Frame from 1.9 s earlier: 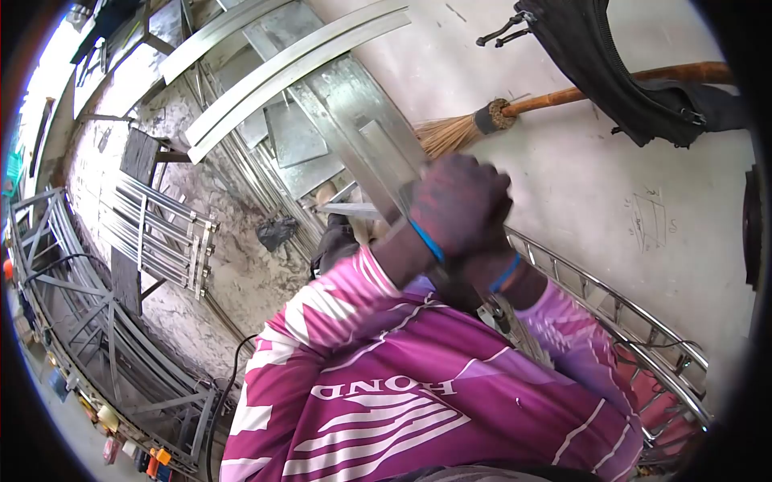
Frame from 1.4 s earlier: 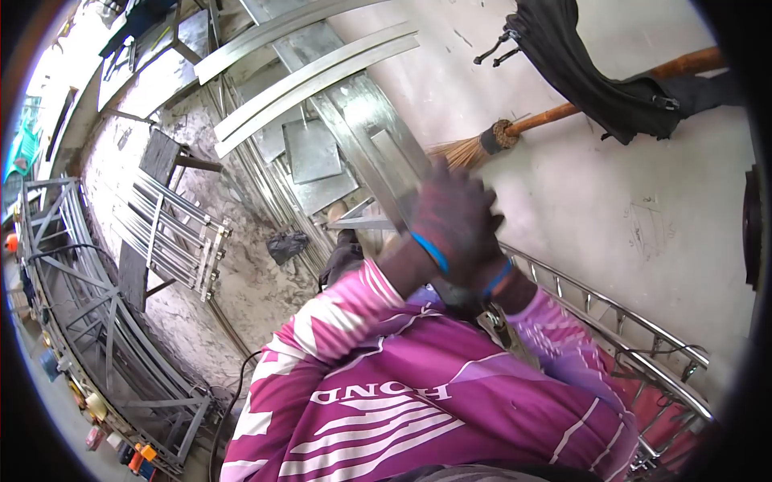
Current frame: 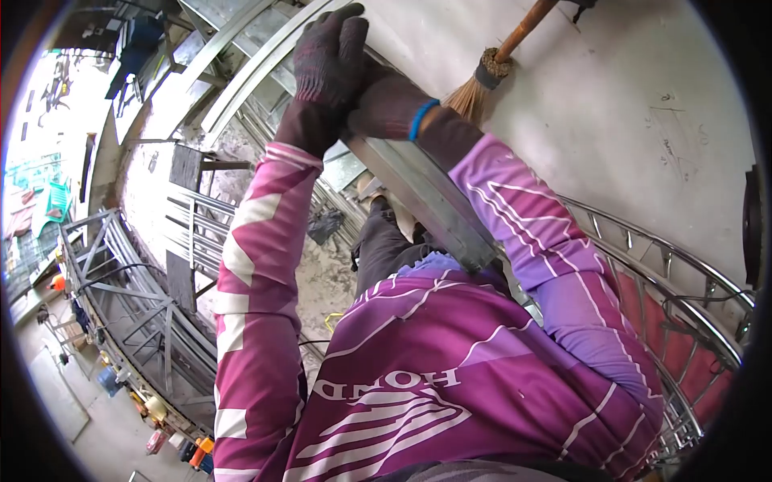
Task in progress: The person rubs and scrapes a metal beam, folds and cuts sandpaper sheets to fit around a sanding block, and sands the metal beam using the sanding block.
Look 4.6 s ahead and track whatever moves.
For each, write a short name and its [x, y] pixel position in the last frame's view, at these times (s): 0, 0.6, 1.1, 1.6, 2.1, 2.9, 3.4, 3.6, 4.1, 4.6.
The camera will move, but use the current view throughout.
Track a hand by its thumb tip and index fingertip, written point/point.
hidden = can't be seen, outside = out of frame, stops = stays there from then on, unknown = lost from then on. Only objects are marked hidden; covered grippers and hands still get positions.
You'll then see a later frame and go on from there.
grey sanding block: hidden hidden hidden [405, 144] [383, 112] [374, 119] [363, 105] [419, 167] [413, 164] hidden
left hand: [362, 23]/[358, 6] [435, 131]/[430, 84] [459, 196]/[464, 153] [394, 125]/[377, 89] [369, 84]/[334, 50] [361, 103]/[328, 70] [342, 83]/[307, 60] [401, 140]/[364, 102] [395, 133]/[362, 94] [436, 160]/[413, 113]
right hand: [351, 125]/[344, 96] [463, 164]/[455, 139] [469, 180]/[456, 157] [472, 176]/[457, 157] [472, 174]/[463, 146] [471, 178]/[457, 159] [476, 180]/[464, 159] [472, 175]/[460, 155] [470, 177]/[458, 157] [482, 171]/[472, 146]

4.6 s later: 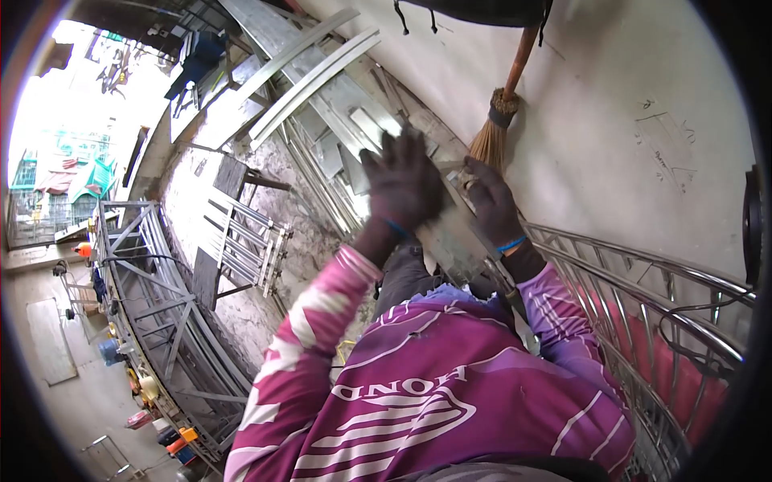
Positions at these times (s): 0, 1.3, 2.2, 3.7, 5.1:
left hand: [434, 177]/[416, 137] [463, 209]/[460, 164] [386, 118]/[381, 88] [455, 178]/[452, 132] [389, 117]/[386, 92]
right hand: [473, 188]/[466, 167] [483, 181]/[475, 167] [477, 186]/[474, 162] [496, 175]/[488, 157] [501, 175]/[491, 155]

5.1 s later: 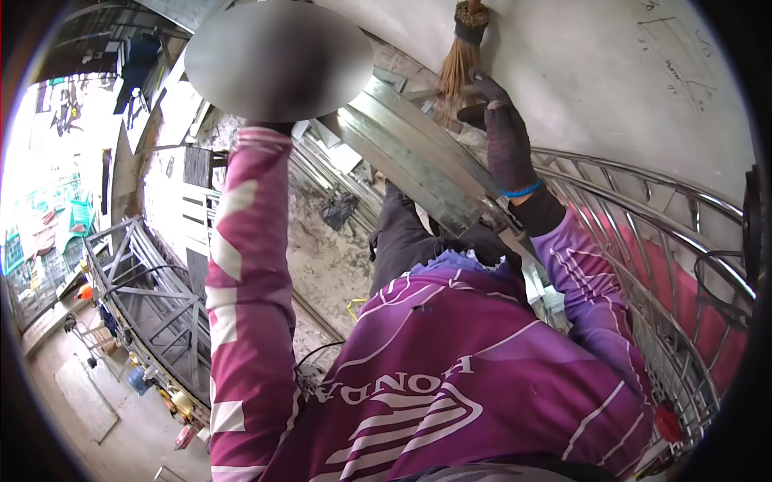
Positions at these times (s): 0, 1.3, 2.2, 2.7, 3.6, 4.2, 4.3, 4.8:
grey sanding block: hidden hidden hidden hidden hidden [302, 99] [309, 101] [317, 93]
left hand: [334, 56]/[325, 29] [445, 137]/[412, 85] [349, 86]/[308, 47] [442, 157]/[405, 101] [312, 54]/[277, 24] [297, 62]/[274, 33] [306, 66]/[285, 34] [333, 68]/[304, 34]
right hand: [492, 102]/[473, 78] [497, 107]/[478, 76] [462, 120]/[449, 89] [463, 117]/[450, 86] [465, 116]/[456, 87] [463, 119]/[450, 89] [465, 116]/[454, 87] [470, 113]/[460, 84]

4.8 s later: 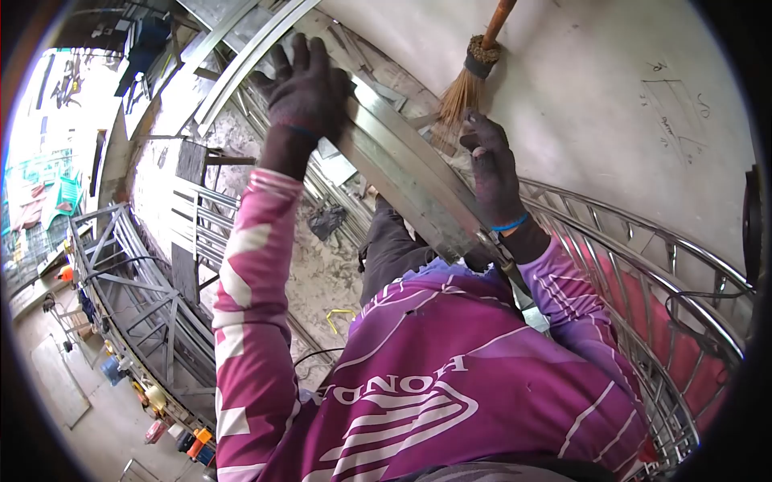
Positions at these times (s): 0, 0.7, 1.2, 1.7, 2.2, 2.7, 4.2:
grey sanding block: [332, 108] [345, 98] hidden hidden hidden hidden hidden
metal locking pliers: [504, 263] [504, 263] [504, 263] [504, 263] [504, 263] [504, 263] [494, 245]
left hand: [352, 86]/[329, 48] [347, 58]/[332, 31] [341, 94]/[325, 58] [447, 184]/[437, 131] [469, 180]/[471, 136] [364, 85]/[353, 50] [442, 156]/[430, 118]
right hand: [477, 147]/[471, 118] [479, 148]/[473, 115] [470, 153]/[465, 116] [468, 151]/[465, 117] [497, 136]/[492, 109] [510, 178]/[512, 154] [507, 272]/[502, 239]

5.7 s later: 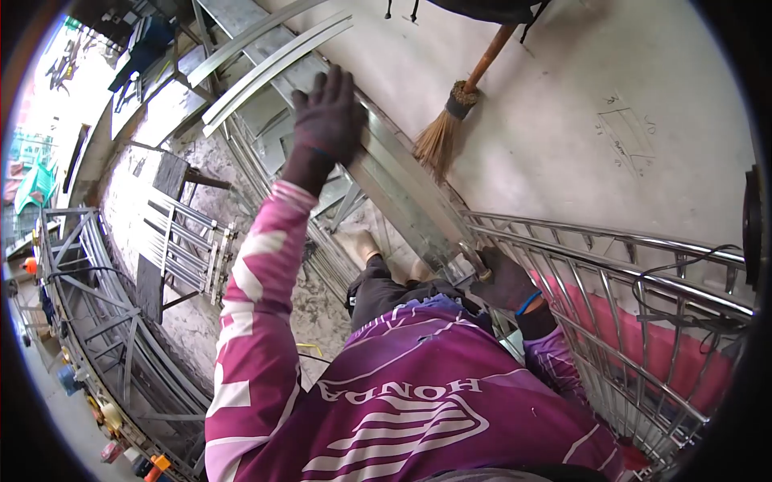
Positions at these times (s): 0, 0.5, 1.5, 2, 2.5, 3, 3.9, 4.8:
grey sanding block: hidden hidden [370, 158] [312, 75] [302, 79] stops
narrow flat metal strip: [401, 184] [401, 184] [401, 184] [401, 184] [401, 184] [401, 184] [372, 153] [385, 163]
metal locking pliers: [478, 265] [476, 264] [478, 263] [477, 264] [478, 266] [466, 260] [490, 293] [484, 289]
left hand: [361, 110]/[346, 73] [358, 113]/[335, 82] [370, 200]/[391, 175] [311, 114]/[318, 96] [351, 248]/[350, 228] [501, 301]/[502, 289] [454, 240]/[439, 214] [374, 285]/[368, 284]
right hand: [474, 288]/[475, 263] [471, 279]/[473, 254] [468, 282]/[476, 256] [468, 281]/[474, 254] [466, 287]/[465, 261] [475, 289]/[462, 261] [490, 324]/[484, 309] [485, 321]/[483, 306]

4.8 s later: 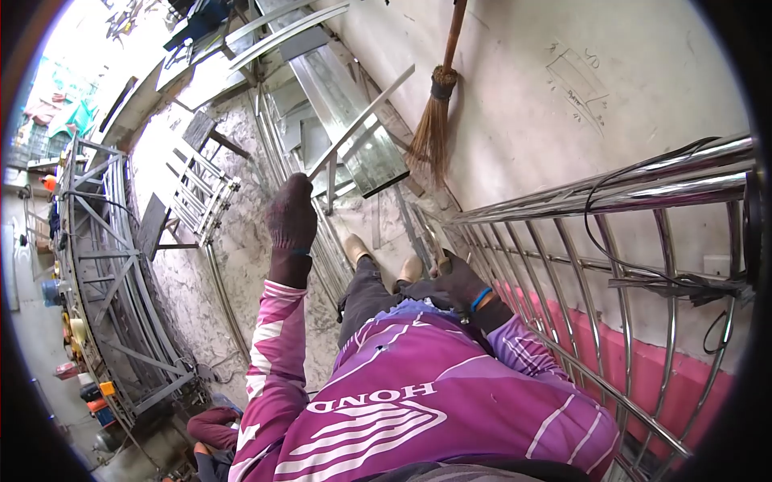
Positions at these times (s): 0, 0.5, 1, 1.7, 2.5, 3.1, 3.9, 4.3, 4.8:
narrow flat metal strip: [361, 120] [333, 113] [310, 128] [278, 30] [297, 27] [315, 14] [306, 3] hidden hidden
metal locking pliers: [435, 251] [435, 248] [432, 238] [440, 207] [437, 222] [420, 212] [408, 212] [422, 203] [399, 198]
left hand: [308, 184]/[304, 184] [301, 190]/[301, 191] [281, 203]/[286, 204] [240, 53]/[237, 50] [251, 46]/[245, 52] [293, 23]/[298, 10] [289, 6]/[293, 1] [345, 127]/[349, 113] [372, 175]/[374, 156]
right hand: [431, 283]/[432, 269] [428, 274]/[428, 264] [427, 266]/[425, 246] [428, 232]/[434, 215] [418, 239]/[439, 237] [403, 232]/[417, 225] [387, 226]/[405, 213] [406, 221]/[415, 202] [405, 228]/[399, 204]

